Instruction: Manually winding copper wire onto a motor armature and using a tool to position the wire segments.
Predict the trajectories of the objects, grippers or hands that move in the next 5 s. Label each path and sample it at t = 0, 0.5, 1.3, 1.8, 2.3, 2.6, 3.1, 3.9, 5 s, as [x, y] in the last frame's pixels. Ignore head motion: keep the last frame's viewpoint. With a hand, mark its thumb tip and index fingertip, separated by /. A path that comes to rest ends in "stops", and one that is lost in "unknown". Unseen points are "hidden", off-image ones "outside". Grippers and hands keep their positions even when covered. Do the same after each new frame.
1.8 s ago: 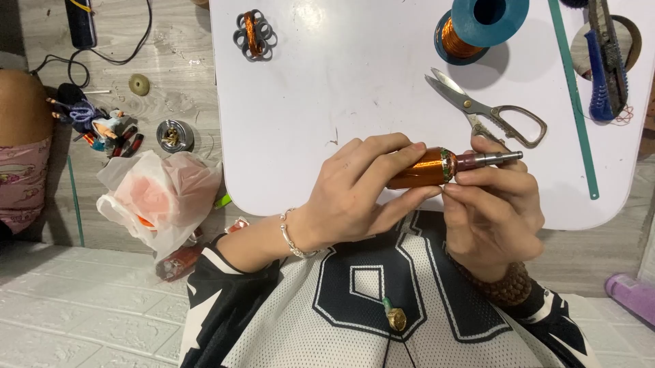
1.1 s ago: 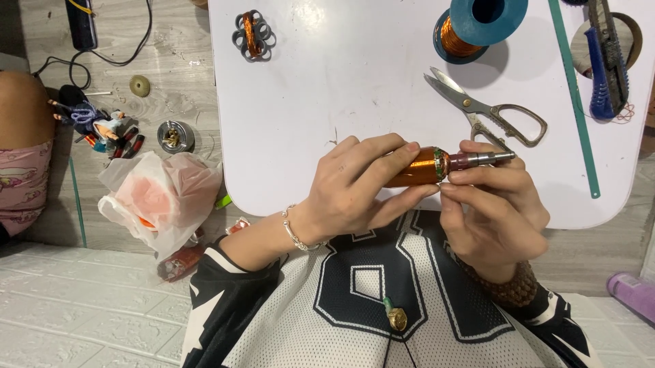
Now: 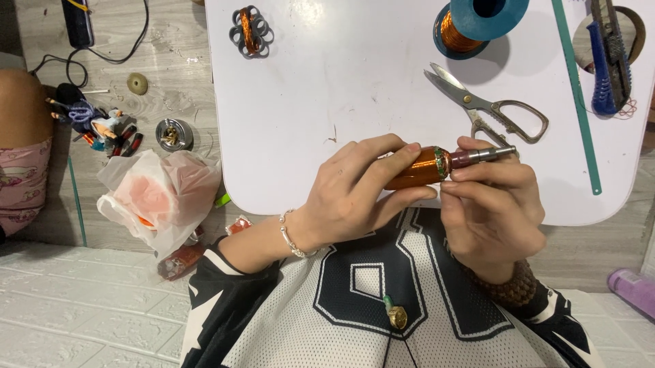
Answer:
copper-wound motor armature: [423, 167] [429, 166] [427, 163] [430, 167] [432, 167] [432, 168] [431, 172] [418, 152] [409, 147]
left hand: [430, 196]/[411, 147] [424, 192]/[417, 145] [420, 187]/[417, 148] [425, 191]/[420, 152] [424, 190]/[420, 152] [426, 190]/[420, 151] [425, 196]/[420, 156] [420, 166]/[413, 137] [409, 164]/[402, 130]
right hand: [445, 186]/[452, 181] [449, 179]/[464, 176] [448, 176]/[471, 177] [446, 182]/[477, 182] [459, 181]/[476, 183] [453, 182]/[481, 178] [450, 183]/[468, 181] [441, 162]/[444, 160] [441, 165]/[436, 164]

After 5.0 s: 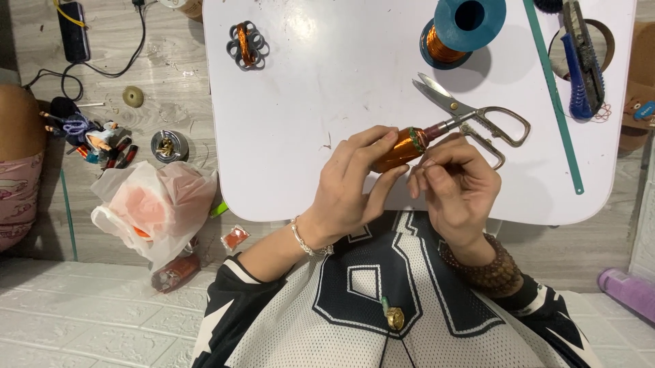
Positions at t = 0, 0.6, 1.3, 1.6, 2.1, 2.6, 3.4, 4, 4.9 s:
copper-wound motor armature: [401, 148] [401, 160] [405, 152] [400, 151] [416, 149] [405, 149] [359, 133] stops
left hand: [402, 164]/[394, 132] [399, 180]/[390, 150] [409, 167]/[401, 138] [399, 167]/[395, 140] [398, 151]/[411, 116] [403, 173]/[405, 115] [345, 131]/[366, 79] [343, 130]/[363, 76] [342, 129]/[355, 76]
right hand: [432, 165]/[427, 164] [500, 146]/[501, 148] [425, 157]/[426, 156] [492, 135]/[487, 137] [424, 161]/[440, 128] [412, 167]/[431, 134] [379, 165]/[372, 166] [371, 169]/[371, 175] [404, 181]/[399, 180]

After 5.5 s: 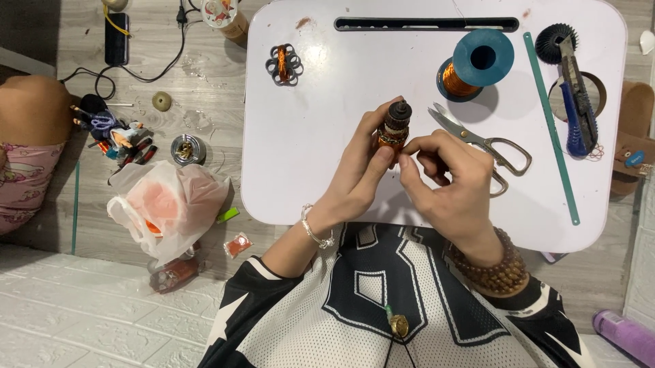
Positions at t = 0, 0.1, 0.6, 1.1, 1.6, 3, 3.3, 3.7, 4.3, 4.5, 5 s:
copper-wound motor armature: [392, 139] [391, 139] [382, 137] [368, 127] [372, 132] [380, 157] [381, 157] [388, 152] [363, 134] [362, 133] [377, 139]
metal scissors: [473, 139] [473, 139] [473, 139] [473, 139] [473, 139] [461, 169] [472, 169] [460, 169] [471, 160] [463, 161] [477, 161]
left hand: [383, 143]/[395, 95] [385, 146]/[394, 98] [373, 145]/[381, 100] [360, 136]/[362, 84] [368, 140]/[363, 85] [381, 177]/[378, 105] [381, 174]/[382, 107] [388, 161]/[404, 117] [363, 141]/[364, 110] [364, 141]/[364, 111] [377, 149]/[379, 116]
right hand: [403, 151]/[406, 153] [402, 153]/[407, 158] [409, 177]/[413, 184] [462, 172]/[461, 171] [486, 161]/[483, 158] [442, 191]/[490, 162] [462, 193]/[499, 162] [451, 196]/[487, 162] [476, 170]/[494, 166] [468, 188]/[487, 166] [390, 160]/[386, 164]

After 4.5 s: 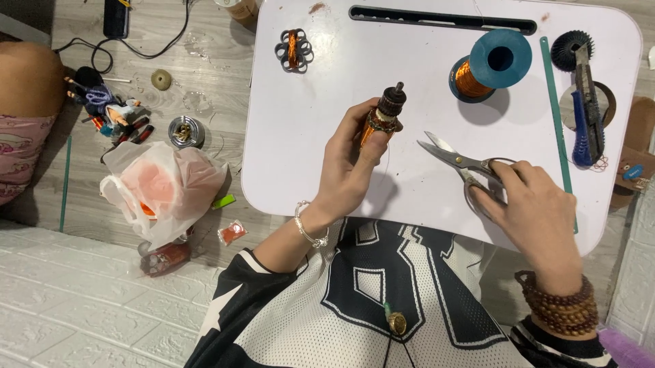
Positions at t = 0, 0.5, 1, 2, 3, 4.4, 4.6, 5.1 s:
copper-wound motor armature: [378, 128] [394, 135] [398, 135] [402, 111] [425, 43] [433, 89] [425, 88] [409, 91]
left hand: [381, 136]/[381, 104] [394, 145]/[398, 111] [385, 132]/[407, 103] [390, 119]/[404, 74] [418, 46]/[407, 18] [422, 98]/[400, 67] [416, 98]/[391, 71] [391, 97]/[381, 75]
right hand: [475, 191]/[495, 170] [405, 158]/[400, 161] [419, 159]/[417, 177] [428, 124]/[429, 130] [444, 55]/[446, 58] [444, 140]/[454, 128] [441, 139]/[448, 139] [444, 129]/[444, 127]

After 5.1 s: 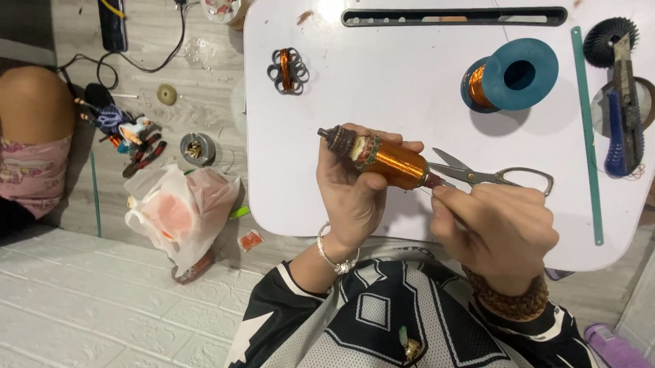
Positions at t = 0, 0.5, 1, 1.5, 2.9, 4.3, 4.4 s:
copper-wound motor armature: [397, 165] [421, 170] [451, 179] [421, 192] outside outside outside
left hand: [375, 179]/[368, 140] [394, 181]/[403, 132] [429, 185]/[441, 128] [391, 219]/[387, 174] outside unknown
right hand: [436, 204]/[439, 195] [463, 204]/[467, 194] [488, 207]/[488, 206] [478, 223]/[460, 165] unknown

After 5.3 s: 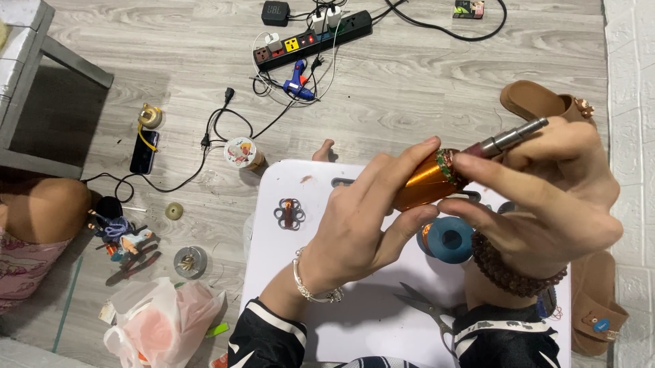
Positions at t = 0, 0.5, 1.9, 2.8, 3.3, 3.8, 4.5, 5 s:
copper-wound motor armature: [426, 179] [418, 177] [400, 175] [393, 174] [394, 175] [396, 175] [400, 172] [403, 172]
left hand: [433, 205]/[429, 145] [430, 198]/[423, 143] [419, 194]/[405, 143] [412, 191]/[392, 141] [415, 193]/[391, 141] [418, 191]/[394, 142] [410, 189]/[400, 138] [413, 191]/[403, 139]
right hand: [440, 198]/[466, 159] [433, 190]/[464, 148] [428, 184]/[451, 160] [440, 186]/[445, 182] [436, 176]/[447, 170] [432, 178]/[446, 175] [445, 175]/[451, 171] [443, 183]/[457, 179]

